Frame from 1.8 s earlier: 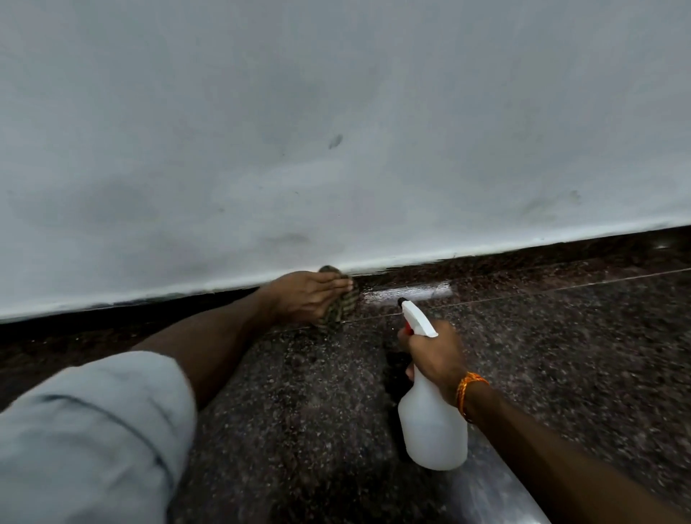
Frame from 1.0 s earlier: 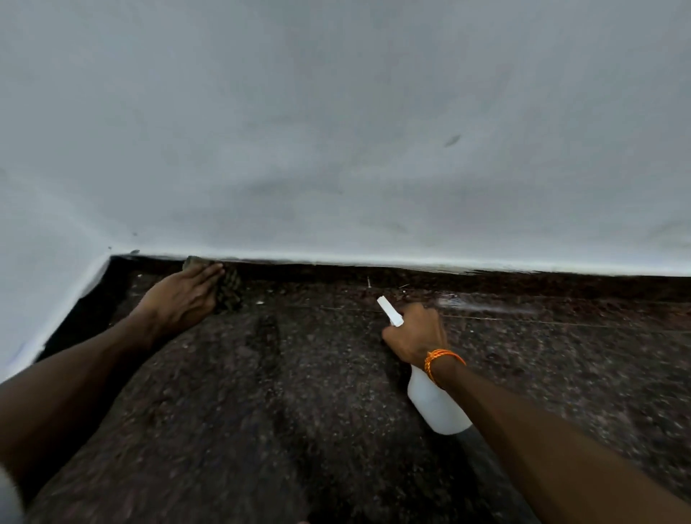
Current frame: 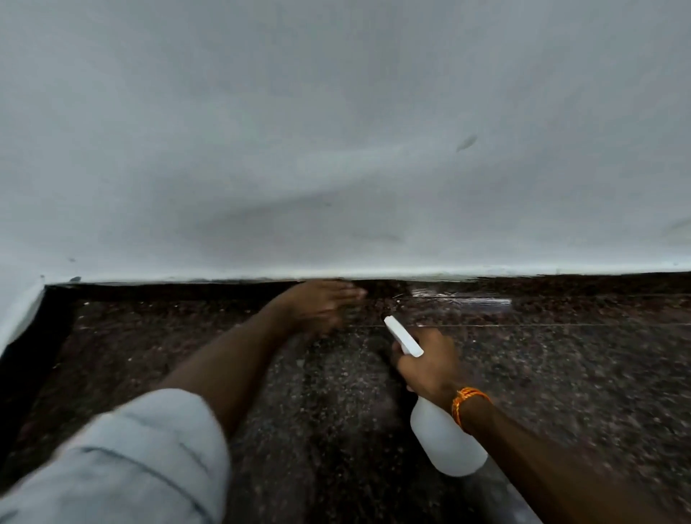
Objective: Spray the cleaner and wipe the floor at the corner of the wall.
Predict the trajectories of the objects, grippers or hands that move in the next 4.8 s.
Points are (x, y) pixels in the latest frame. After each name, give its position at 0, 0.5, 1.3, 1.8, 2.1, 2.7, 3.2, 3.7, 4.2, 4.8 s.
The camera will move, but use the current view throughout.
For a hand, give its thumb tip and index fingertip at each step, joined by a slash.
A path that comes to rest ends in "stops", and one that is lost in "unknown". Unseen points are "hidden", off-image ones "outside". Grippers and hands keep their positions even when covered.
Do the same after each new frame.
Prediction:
white spray bottle: (439, 423) (375, 411) (327, 403) (328, 413) (340, 414) (345, 421) (299, 395) (304, 400) (300, 378) (279, 370)
dark checked cleaning cloth: (343, 308) (269, 293) (257, 317) (248, 300) (296, 310) (211, 314) (134, 318) (254, 310) (192, 312) (84, 322)
left hand: (344, 319)/(360, 306) (261, 324)/(250, 347) (246, 330)/(277, 316) (238, 318)/(262, 303) (288, 314)/(310, 300) unknown
right hand: (399, 356)/(398, 358) (337, 338)/(344, 340) (297, 334)/(306, 338) (299, 344)/(313, 341) (320, 340)/(328, 344) (322, 347)/(331, 352) (241, 342)/(259, 342) (257, 332)/(277, 337) (241, 336)/(265, 341) (210, 338)/(230, 325)

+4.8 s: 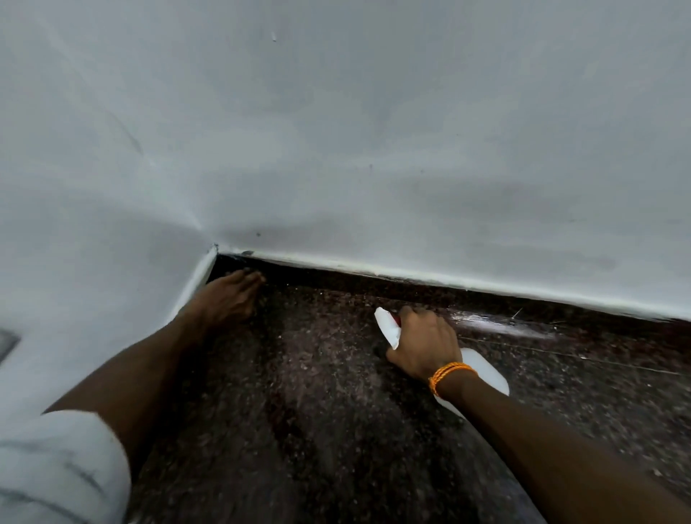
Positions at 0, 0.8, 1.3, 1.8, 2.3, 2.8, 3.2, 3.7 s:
white spray bottle: (464, 376) (437, 373) (435, 378) (373, 357) (388, 364) (356, 359) (320, 358) (314, 365)
dark checked cleaning cloth: (253, 294) (337, 286) (310, 275) (217, 273) (269, 269) (235, 274) (228, 309) (213, 340)
left hand: (248, 299)/(252, 281) (346, 288)/(334, 291) (306, 274)/(298, 275) (222, 278)/(207, 280) (255, 263)/(255, 269) (225, 289)/(230, 283) (234, 315)/(229, 302) (195, 344)/(186, 350)
right hand: (390, 331)/(403, 322) (376, 314)/(394, 325) (375, 316)/(394, 325) (306, 301)/(332, 314) (331, 303)/(352, 320) (293, 308)/(316, 319) (264, 298)/(285, 311) (266, 319)/(276, 316)

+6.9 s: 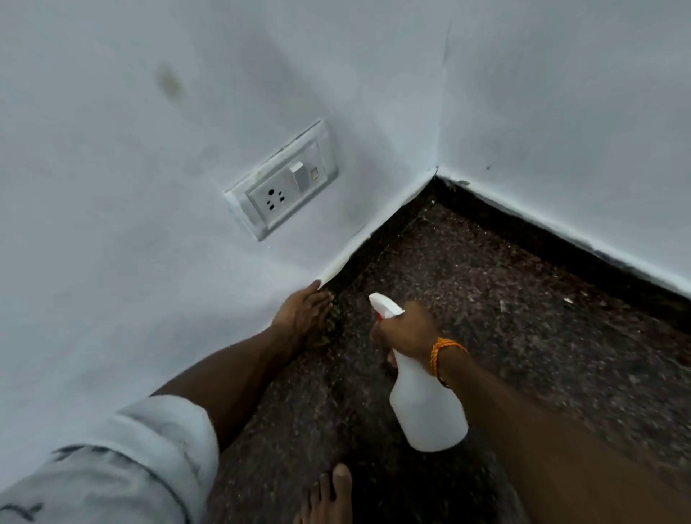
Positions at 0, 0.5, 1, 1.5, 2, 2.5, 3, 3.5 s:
white spray bottle: (421, 391) (421, 389) (390, 397) (395, 398) (374, 415) (366, 428) (323, 467) (323, 462)
dark checked cleaning cloth: hidden (323, 324) (282, 359) (261, 389) (281, 380) (229, 437) (231, 437) (262, 409)
right hand: (376, 334)/(383, 330) (381, 332)/(390, 325) (339, 350)/(346, 341) (338, 357)/(350, 340) (314, 383)/(316, 378) (295, 387)/(308, 388) (247, 430)/(266, 422) (274, 403)/(281, 405)

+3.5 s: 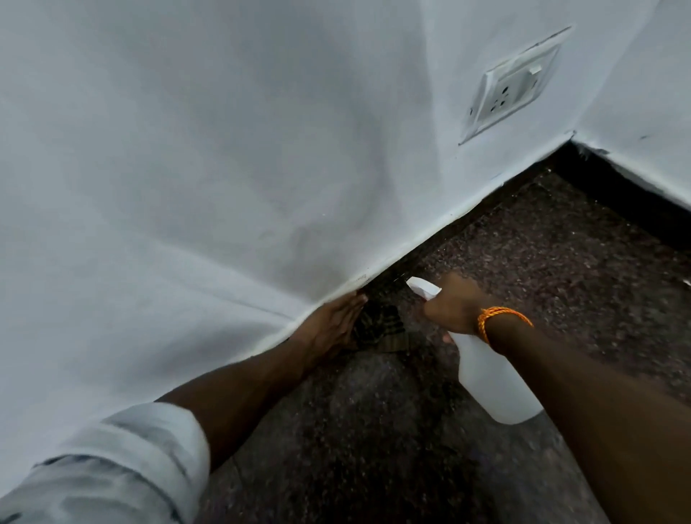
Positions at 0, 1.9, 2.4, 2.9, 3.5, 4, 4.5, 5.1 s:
white spray bottle: (487, 367) (382, 519) (382, 521) outside outside outside outside outside
dark checked cleaning cloth: (377, 326) (319, 373) (291, 391) (264, 409) (217, 432) (284, 374) (152, 479) (98, 506)
left hand: (344, 323)/(355, 295) (305, 372)/(322, 333) unknown
right hand: (430, 310)/(437, 312) (327, 426)/(344, 428) (325, 433)/(343, 426) (300, 448)/(319, 451) (276, 459)/(297, 438) (344, 449)/(356, 442) (247, 493)/(266, 475) (193, 512)/(204, 516)

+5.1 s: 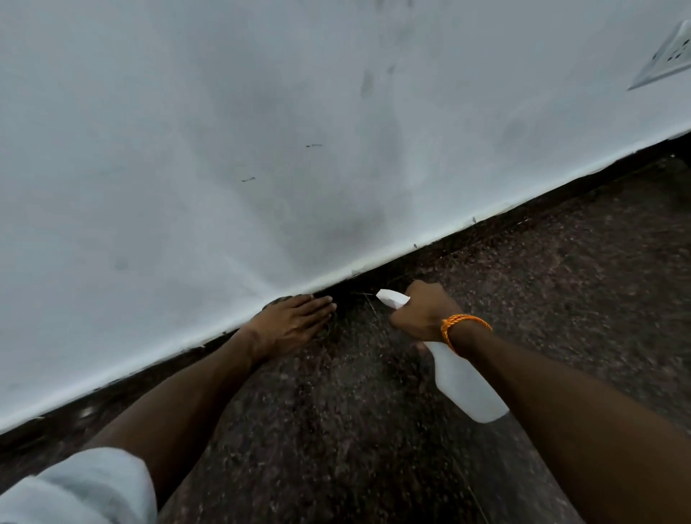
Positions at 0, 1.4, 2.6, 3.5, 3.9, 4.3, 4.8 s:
white spray bottle: (459, 373) (447, 406) (428, 454) (292, 485) (243, 479) (284, 511) (276, 508)
dark checked cleaning cloth: (302, 319) (281, 315) hidden (209, 335) (164, 363) (190, 348) (216, 334)
left hand: (314, 325)/(324, 312) (271, 330)/(284, 318) unknown
right hand: (400, 312)/(410, 315) (398, 347)/(402, 352) (370, 385)/(383, 390) (271, 397)/(278, 396) (227, 401)/(236, 399) (266, 415)/(288, 408) (260, 413)/(277, 407)

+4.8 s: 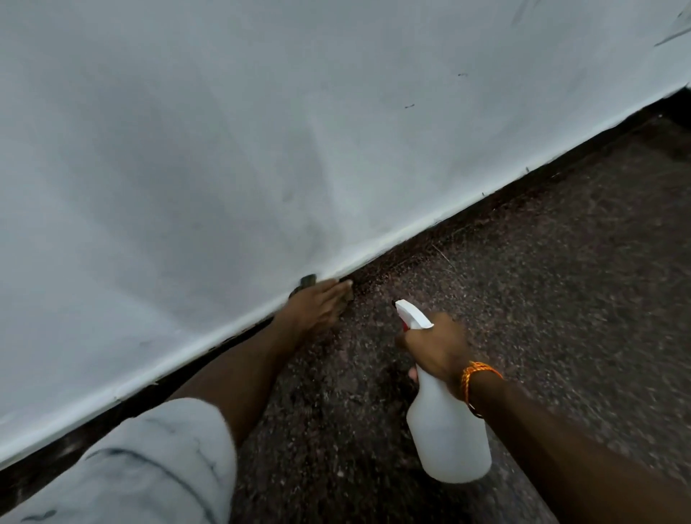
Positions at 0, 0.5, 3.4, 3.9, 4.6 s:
white spray bottle: (443, 414) (423, 422) (279, 483) outside outside
dark checked cleaning cloth: (311, 292) (177, 361) (134, 387) (8, 467) outside
left hand: (327, 313)/(331, 300) (204, 375)/(212, 354) (164, 398)/(184, 378) (17, 500)/(49, 467) outside
right hand: (406, 337)/(412, 335) (380, 349)/(384, 354) (226, 421)/(234, 422) (155, 473)/(164, 478) outside/(44, 522)

